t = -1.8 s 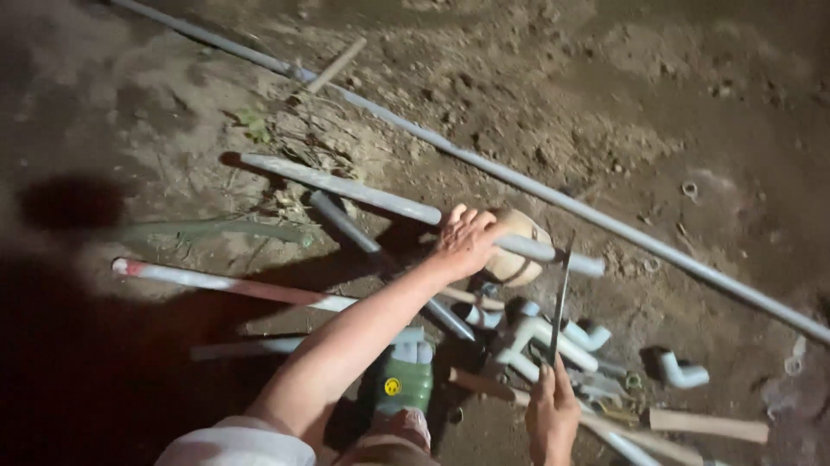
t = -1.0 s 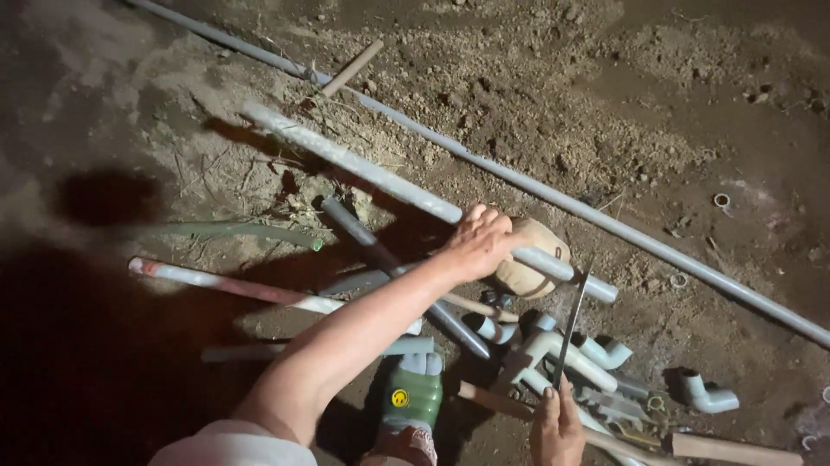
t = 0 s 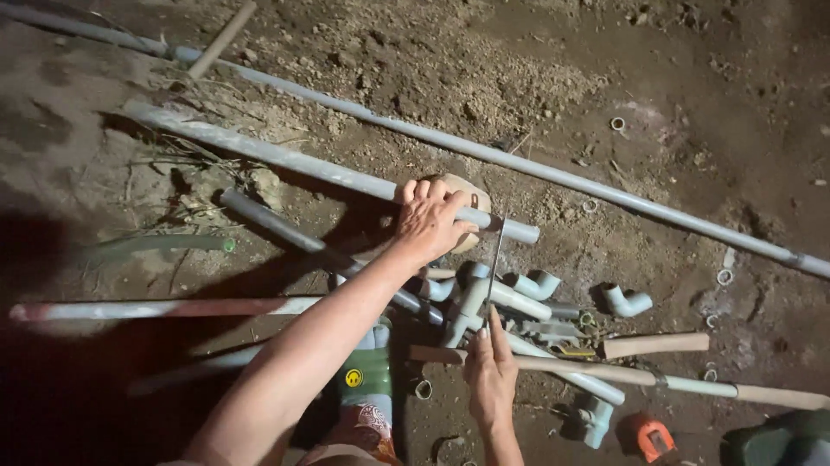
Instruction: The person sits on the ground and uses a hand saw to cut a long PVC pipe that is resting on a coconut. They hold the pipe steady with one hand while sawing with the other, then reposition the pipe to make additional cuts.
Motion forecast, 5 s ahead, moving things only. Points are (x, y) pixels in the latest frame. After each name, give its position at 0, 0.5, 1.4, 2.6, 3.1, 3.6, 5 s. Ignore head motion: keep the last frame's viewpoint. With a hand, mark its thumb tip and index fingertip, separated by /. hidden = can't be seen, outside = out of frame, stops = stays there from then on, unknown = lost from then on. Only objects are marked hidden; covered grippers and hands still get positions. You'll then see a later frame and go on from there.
gray PVC pipe with pale stains: (335, 176) (343, 185) (341, 193) stops
hand saw blade: (494, 268) (512, 260) (518, 254) (519, 259) (524, 224) (529, 219) (518, 258)
left hand: (474, 223)/(464, 202) (483, 236)/(475, 214) (427, 203)/(427, 204) stops
right hand: (482, 334)/(490, 308) (500, 321)/(502, 298) (510, 317)/(509, 302) (502, 319)/(506, 297) (510, 290)/(514, 269) (509, 277)/(516, 261) (499, 319)/(505, 300)

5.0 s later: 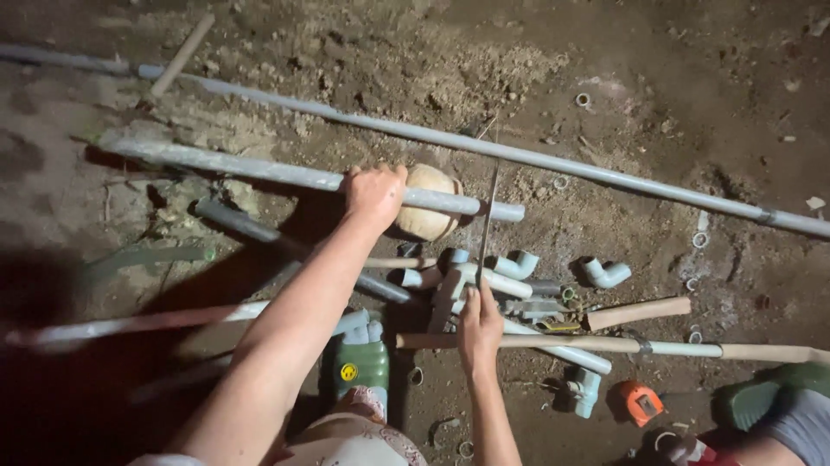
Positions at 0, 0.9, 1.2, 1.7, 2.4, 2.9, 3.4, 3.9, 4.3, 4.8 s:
hand saw blade: (488, 229) (494, 206) (489, 239) (497, 198) (490, 223) (495, 181) (496, 180) (492, 206) (488, 237) (492, 199)
right hand: (472, 291)/(478, 273) (476, 271)/(481, 254) (480, 298)/(485, 284) (478, 261)/(486, 244) (474, 282)/(482, 268) (481, 250)/(487, 235) (480, 243)/(489, 228) (482, 270)/(486, 254) (474, 295)/(481, 280) (478, 260)/(484, 243)

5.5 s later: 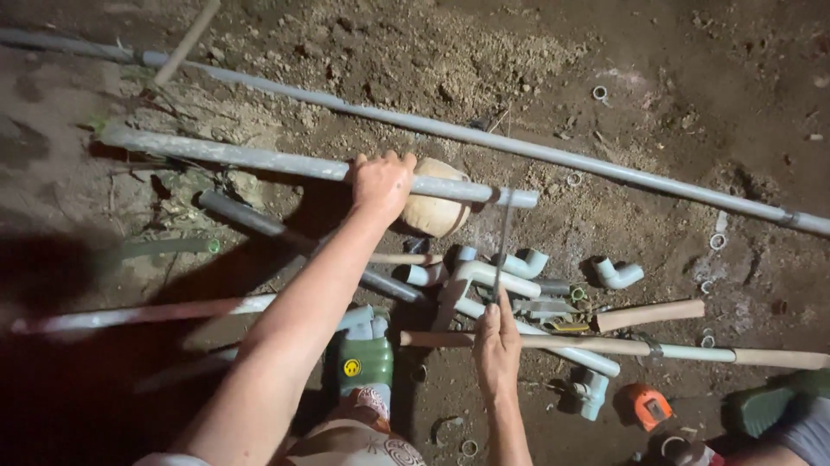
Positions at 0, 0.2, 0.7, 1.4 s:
hand saw blade: (503, 252) (517, 252) (492, 249) (479, 264)
right hand: (490, 309)/(495, 285) (497, 312)/(503, 286) (486, 301)/(496, 280) (551, 267)/(549, 247)

